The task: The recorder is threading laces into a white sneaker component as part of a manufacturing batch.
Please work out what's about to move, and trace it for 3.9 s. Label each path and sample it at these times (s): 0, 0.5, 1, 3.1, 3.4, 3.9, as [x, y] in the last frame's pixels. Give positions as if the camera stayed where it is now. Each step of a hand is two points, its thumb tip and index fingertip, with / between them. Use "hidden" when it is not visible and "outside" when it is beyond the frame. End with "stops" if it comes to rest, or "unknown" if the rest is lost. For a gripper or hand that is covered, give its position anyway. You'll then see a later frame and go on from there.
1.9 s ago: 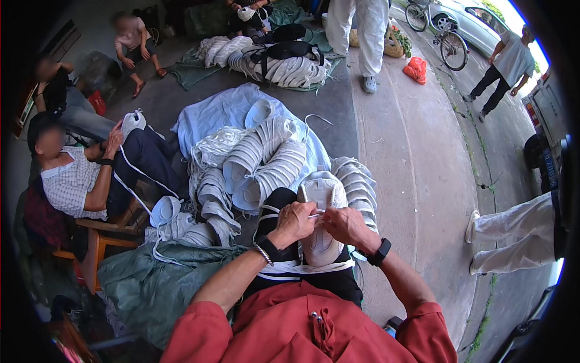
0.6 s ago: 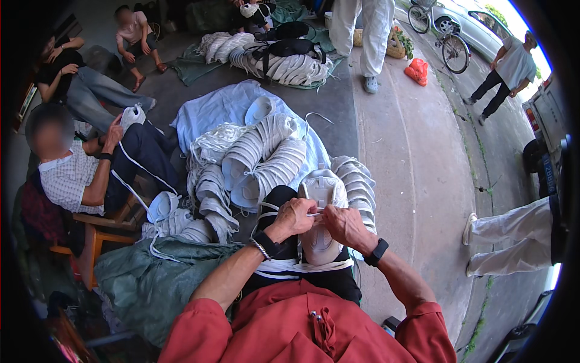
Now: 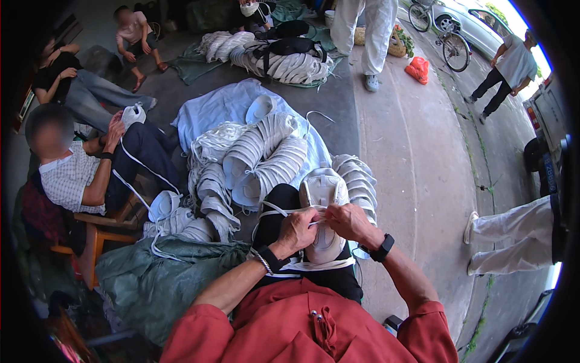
white shoelace: [315, 212] [316, 212] [316, 212] [324, 211] [323, 214] [327, 214]
left hand: [317, 223]/[315, 218] [316, 224]/[314, 221] [314, 217]/[310, 215] [127, 214]/[131, 213] [144, 216]/[145, 215] [303, 209]/[304, 215]
right hand: [328, 218]/[332, 216] [329, 216]/[333, 212] [326, 219]/[331, 214] [482, 196]/[483, 193] [486, 215]/[486, 214] [466, 248]/[465, 247]

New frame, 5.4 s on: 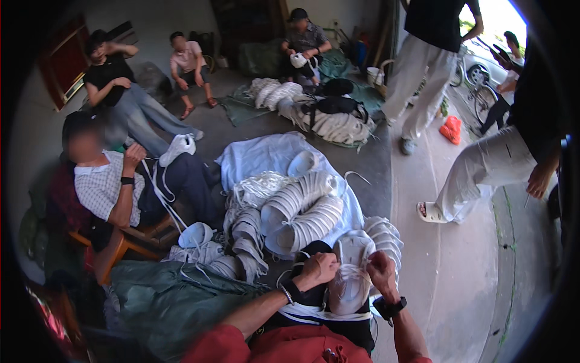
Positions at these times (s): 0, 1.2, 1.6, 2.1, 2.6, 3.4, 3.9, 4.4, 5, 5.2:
white shoelace: [351, 271] [340, 270] [338, 265] [343, 268] [342, 267] [339, 268] [360, 267] [350, 275] [361, 268] [360, 269]
left hand: [339, 263]/[333, 263] [336, 266]/[332, 268] [333, 265]/[331, 266] [335, 267]/[334, 266] [337, 268]/[336, 261] [328, 267]/[335, 259] [357, 264]/[353, 263] [381, 303]/[371, 299] [359, 263]/[362, 264] [360, 268]/[362, 267]
right hand: [370, 265]/[371, 260] [342, 262]/[342, 258] [343, 263]/[341, 259] [343, 264]/[342, 260] [341, 266]/[340, 260] [341, 262]/[341, 256] [367, 263]/[367, 259] [362, 262]/[364, 256] [368, 267]/[366, 261] [367, 268]/[368, 262]

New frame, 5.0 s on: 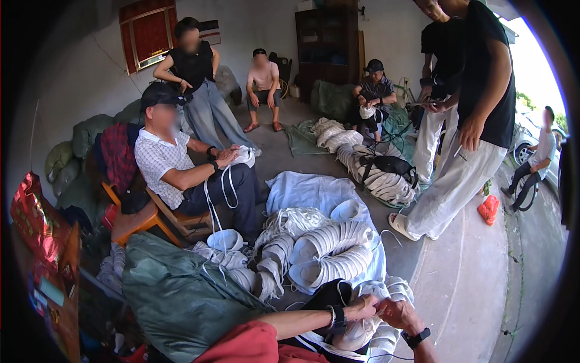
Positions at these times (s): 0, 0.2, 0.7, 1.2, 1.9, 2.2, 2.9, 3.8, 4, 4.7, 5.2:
white shoelace: [373, 314] [373, 314] [356, 307] [367, 312] [367, 312] [368, 311] [366, 310] [369, 312] [369, 312] [351, 305] [358, 308]
left hand: [374, 309]/[375, 311] [373, 313]/[375, 313] [331, 290]/[328, 289] [367, 294]/[365, 293] [369, 304]/[360, 299] [367, 304]/[360, 298] [366, 305]/[361, 298] [365, 304]/[360, 299] [364, 304]/[361, 299] [336, 298]/[334, 295] [346, 307]/[349, 307]
right hand: [380, 314]/[381, 308] [380, 314]/[383, 309] [379, 310]/[382, 308] [374, 301]/[372, 296] [373, 302]/[378, 299] [370, 308]/[376, 304] [370, 307]/[373, 295] [374, 305]/[376, 298] [373, 305]/[374, 297] [363, 304]/[364, 297] [369, 300]/[369, 294]

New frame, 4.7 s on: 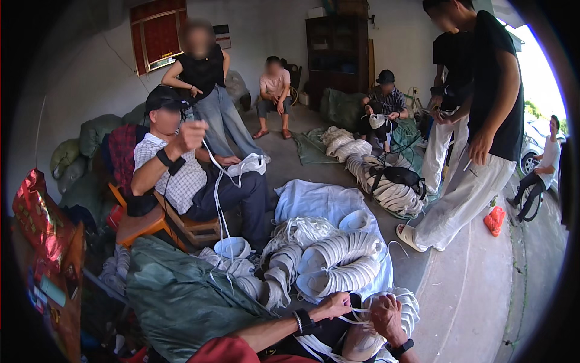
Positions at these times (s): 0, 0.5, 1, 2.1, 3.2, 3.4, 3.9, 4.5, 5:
white shoelace: [361, 317] [367, 320] [369, 326] [375, 325] [374, 328] [373, 328] [371, 327] [371, 324] [374, 323]
left hand: [346, 310]/[344, 307] [356, 319]/[358, 319] [353, 319]/[361, 319] [368, 315]/[366, 315] [364, 316]/[368, 313] [364, 315]/[369, 312] [366, 311]/[366, 307] [368, 312]/[367, 310] [358, 307]/[355, 305]
right hand: [372, 316]/[373, 310] [379, 312]/[379, 306] [381, 308]/[385, 308] [396, 305]/[396, 302] [381, 318]/[383, 315] [381, 318]/[383, 315] [381, 317]/[383, 315] [381, 319]/[381, 316] [414, 313]/[414, 313]

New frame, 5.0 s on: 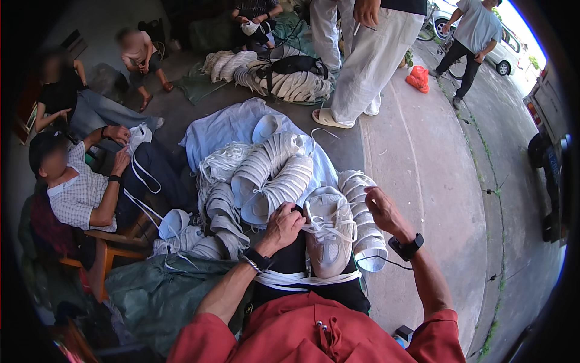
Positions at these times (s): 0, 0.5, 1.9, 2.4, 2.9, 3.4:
left hand: [300, 219]/[297, 218] [288, 224]/[283, 224] [331, 229]/[330, 225] [323, 233]/[323, 237] [282, 208]/[291, 210] [253, 211]/[257, 215]
right hand: [366, 199]/[367, 198] [410, 180]/[408, 180] [341, 230]/[340, 227] [339, 232]/[337, 226] [342, 231]/[340, 227] [358, 229]/[350, 216]

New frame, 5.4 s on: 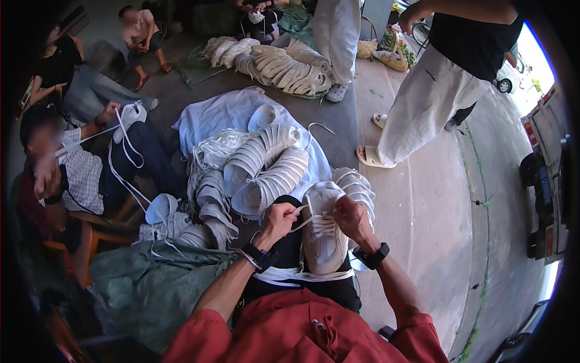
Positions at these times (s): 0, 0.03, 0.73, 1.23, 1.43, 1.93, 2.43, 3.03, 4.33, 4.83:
white shoelace: [321, 221] [321, 222] [310, 225] [312, 222] [312, 225] [311, 224] [323, 224] [330, 233] [312, 211] [323, 217]
left hand: [296, 213]/[296, 214] [299, 215]/[299, 217] [305, 217]/[302, 220] [307, 217]/[306, 217] [305, 217]/[303, 217] [302, 214]/[307, 207] [307, 218]/[310, 208] [368, 281]/[364, 279] [256, 198]/[257, 202] [246, 192]/[253, 194]
right hand: [340, 212]/[340, 206] [340, 212]/[340, 206] [321, 213]/[320, 208] [317, 215]/[318, 211] [317, 216]/[316, 211] [316, 218]/[314, 212] [343, 200]/[344, 197] [344, 214]/[336, 201] [292, 234]/[285, 222] [387, 172]/[379, 179]

